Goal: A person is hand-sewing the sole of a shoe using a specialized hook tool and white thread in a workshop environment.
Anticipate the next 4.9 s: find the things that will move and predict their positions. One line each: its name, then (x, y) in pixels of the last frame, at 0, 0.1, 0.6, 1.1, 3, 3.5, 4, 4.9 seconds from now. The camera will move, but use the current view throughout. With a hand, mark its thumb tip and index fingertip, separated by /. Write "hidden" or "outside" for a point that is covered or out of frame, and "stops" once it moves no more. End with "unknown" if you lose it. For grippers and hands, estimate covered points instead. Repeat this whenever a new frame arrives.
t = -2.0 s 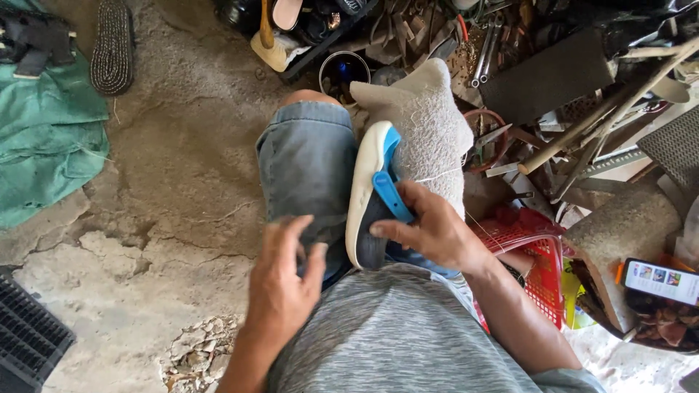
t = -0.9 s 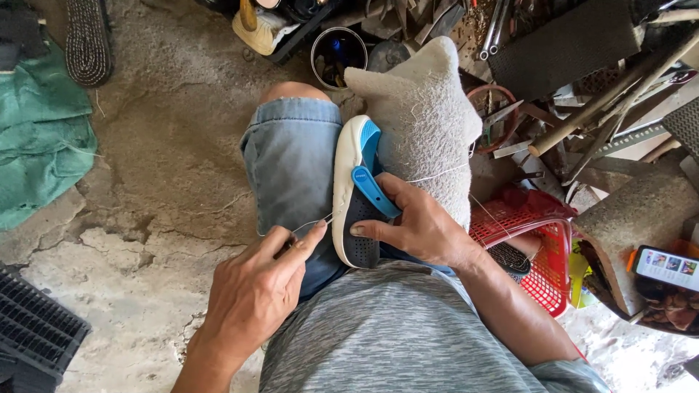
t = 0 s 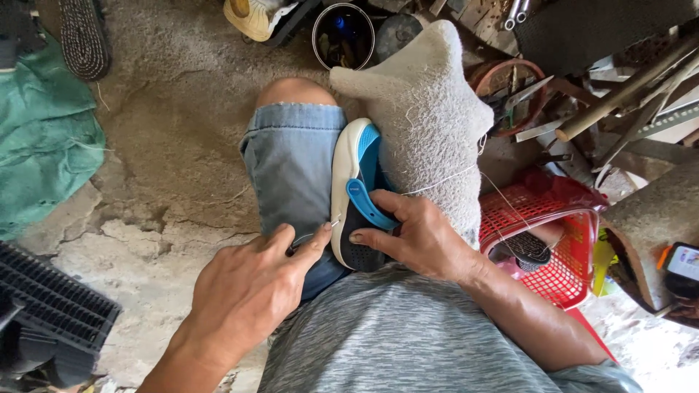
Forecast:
navy clog with white sole and blue strap: (358, 195) (358, 196) (354, 196) (354, 213) hidden (366, 144) (360, 147) (357, 218)
sewing hook tool: (313, 238) (313, 237) hidden hidden hidden hidden hidden (295, 229)
white thread: (437, 181) (437, 181) hidden hidden hidden hidden hidden (304, 229)
left hand: (297, 268)/(326, 226) (299, 264)/(328, 227) (308, 246)/(335, 220) (305, 234)/(317, 223) (315, 221)/(330, 212) (325, 214)/(338, 203) (336, 209)/(321, 212) (321, 244)/(268, 236)
right hand: (353, 239)/(367, 231) (353, 238)/(368, 231) (350, 230)/(359, 216) (448, 163)/(430, 169) unknown

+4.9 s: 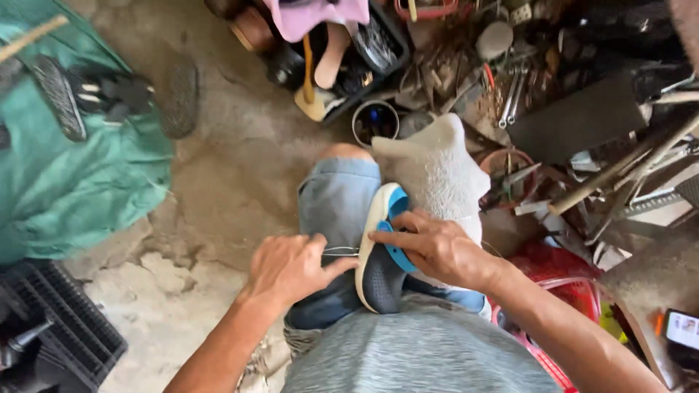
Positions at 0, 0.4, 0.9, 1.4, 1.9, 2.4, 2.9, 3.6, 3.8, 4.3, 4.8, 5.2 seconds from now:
navy clog with white sole and blue strap: (383, 249) (383, 246) (382, 245) (387, 242) (384, 242) (381, 244) (387, 244) (391, 237) (391, 237) (393, 229) (393, 230) (387, 236)
sewing hook tool: (333, 254) (334, 256) (267, 280) (339, 264) (336, 292) (317, 305) (299, 317) (339, 308) (352, 305) (383, 297) (378, 294) (360, 309)
white thread: (343, 250) (344, 252) (329, 260) (353, 253) (351, 254) (344, 262) (341, 274) (376, 269) (366, 249) (434, 226) (445, 233) (325, 270)
left hand: (354, 266)/(310, 260) (355, 266)/(313, 260) (300, 293)/(254, 293) (380, 292)/(332, 264) (348, 281)/(351, 266) (360, 274)/(342, 301) (317, 321)/(315, 315) (204, 319)/(191, 315) (292, 267)/(276, 242) (393, 281)/(374, 300) (388, 275)/(370, 296) (362, 288)/(368, 267)
right hand: (408, 242)/(374, 239) (406, 238)/(377, 233) (416, 236)/(381, 217) (451, 239)/(478, 235) (426, 245)/(430, 217) (378, 251)/(378, 216) (421, 252)/(418, 222) (474, 223)/(485, 238) (488, 228)/(492, 253) (464, 201)/(473, 221) (479, 198)/(477, 213) (392, 274)/(402, 226)

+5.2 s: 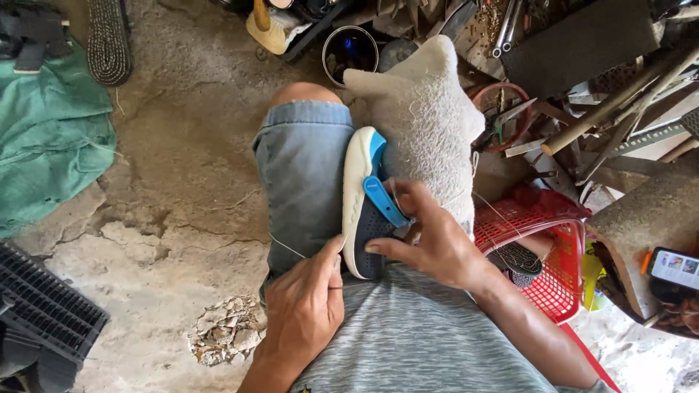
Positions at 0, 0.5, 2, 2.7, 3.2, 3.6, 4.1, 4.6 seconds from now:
navy clog with white sole and blue strap: (366, 203) (363, 207) (361, 201) (362, 199) (361, 212) (358, 218) (361, 226) (372, 231)
sewing hook tool: (335, 287) (330, 298) (315, 237) (318, 231) (308, 235) (307, 241) (313, 249) (325, 247)
white thread: (288, 248) (288, 248) (288, 248) (288, 248) (422, 195) (420, 243) (382, 221) (401, 226)
left hand: (338, 263)/(343, 241) (333, 269)/(338, 244) (299, 258)/(329, 230) (309, 243)/(341, 224) (297, 250)/(326, 229) (304, 254)/(323, 232) (311, 260)/(329, 244) (324, 256)/(343, 241)
right hand: (370, 247)/(383, 191) (364, 245)/(373, 203) (356, 239)/(364, 189) (367, 238)/(367, 191) (474, 187)/(457, 177) (467, 244)/(456, 247) (381, 224)/(371, 231) (390, 230)/(382, 249)

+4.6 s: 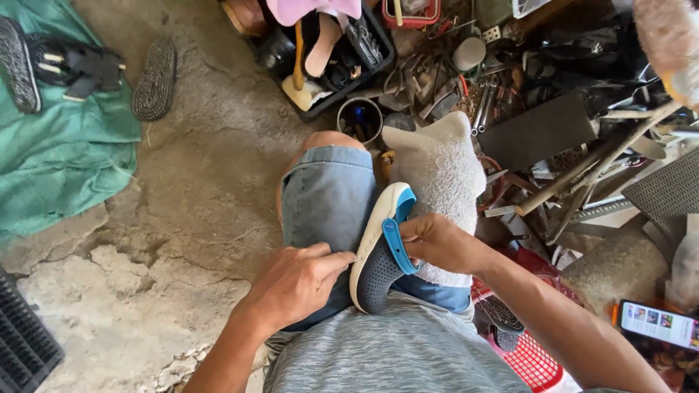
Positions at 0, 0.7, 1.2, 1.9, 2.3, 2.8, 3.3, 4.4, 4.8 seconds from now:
navy clog with white sole and blue strap: (381, 248) (376, 240) (375, 238) (374, 236) (376, 232) (379, 234) (379, 228) stops
sewing hook tool: (337, 260) hidden hidden (329, 250) (236, 263) (334, 252) (346, 260) (347, 263) (183, 309)
white thread: (408, 241) hidden hidden (335, 249) (302, 246) (348, 242) (344, 234) (344, 242) (321, 259)
left hand: (337, 267)/(354, 257) (343, 253)/(351, 248) (342, 256)/(338, 260) (343, 261)/(312, 255) (277, 282)/(226, 283) (370, 282)/(322, 263) (338, 252)/(346, 239) (342, 247)/(343, 235) (214, 308)/(217, 307)
right hand: (396, 249)/(389, 265) (393, 241)/(400, 253) (401, 239)/(390, 251) (399, 235)/(369, 207) (402, 232)/(376, 204) (486, 213)/(479, 190) (377, 271)/(383, 218) (417, 253)/(419, 215) (438, 222)/(450, 239)

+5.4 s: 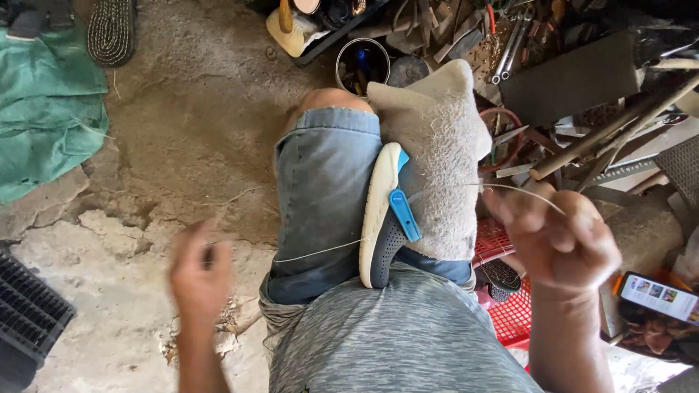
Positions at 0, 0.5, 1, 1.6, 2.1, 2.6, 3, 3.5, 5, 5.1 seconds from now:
navy clog with white sole and blue strap: (384, 216) (386, 213) (385, 210) (385, 219) (377, 219) (376, 219) (377, 215) (377, 209) (368, 227) (369, 228)
sewing hook tool: (208, 258) (362, 276) (358, 264) (305, 265) (321, 270) (320, 267) (328, 255) (326, 253) (316, 248) (318, 249)
white thread: (355, 242) (427, 202) (436, 229) (334, 245) (322, 261) (322, 261) (322, 261) (322, 261) (418, 243) (422, 277)
left hand: (228, 248)/(223, 223) (378, 268)/(353, 281) (374, 260)/(342, 280) (317, 276)/(311, 247) (309, 292)/(328, 263) (306, 289)/(327, 259) (312, 272)/(343, 248) (320, 272)/(349, 242) (312, 259)/(319, 244) (314, 259)/(321, 244)
right hand: (562, 217)/(564, 247) (446, 197)/(451, 196) (459, 231)/(483, 252) (413, 258)/(434, 200) (373, 273)/(391, 188) (370, 270)/(387, 190) (365, 257)/(372, 197) (363, 251)/(372, 195) (463, 267)/(453, 267) (481, 279)/(466, 287)

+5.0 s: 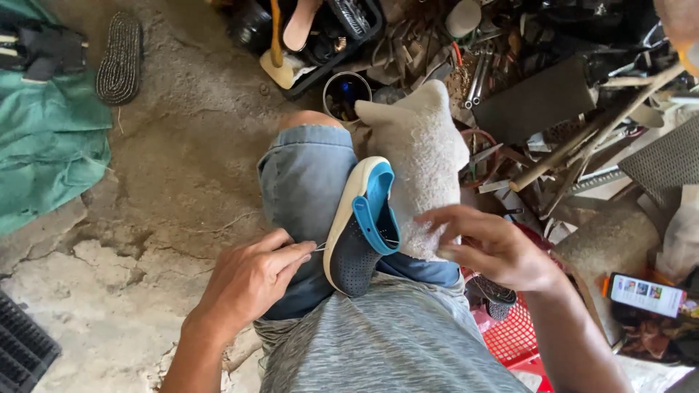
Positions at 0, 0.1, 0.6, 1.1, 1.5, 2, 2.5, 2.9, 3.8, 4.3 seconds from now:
white thread: (402, 227) (404, 249) (380, 225) hidden hidden hidden (415, 210) (402, 224) hidden hidden
left hand: (306, 260)/(313, 246) (308, 259)/(315, 246) (306, 266)/(320, 245) (320, 258)/(337, 245) (330, 259)/(340, 247) (317, 258)/(320, 259) (317, 258)/(323, 257) (316, 259)/(322, 257) (329, 253)/(335, 243) (328, 259)/(330, 251)
right hand: (446, 250)/(437, 253) (460, 254)/(447, 264) (376, 234)/(397, 242) (381, 245)/(371, 252) (387, 246)/(383, 250) (395, 227)/(382, 228) (492, 179)/(492, 164) (443, 242)/(437, 247) (384, 230)/(383, 239) (380, 225)/(376, 238)

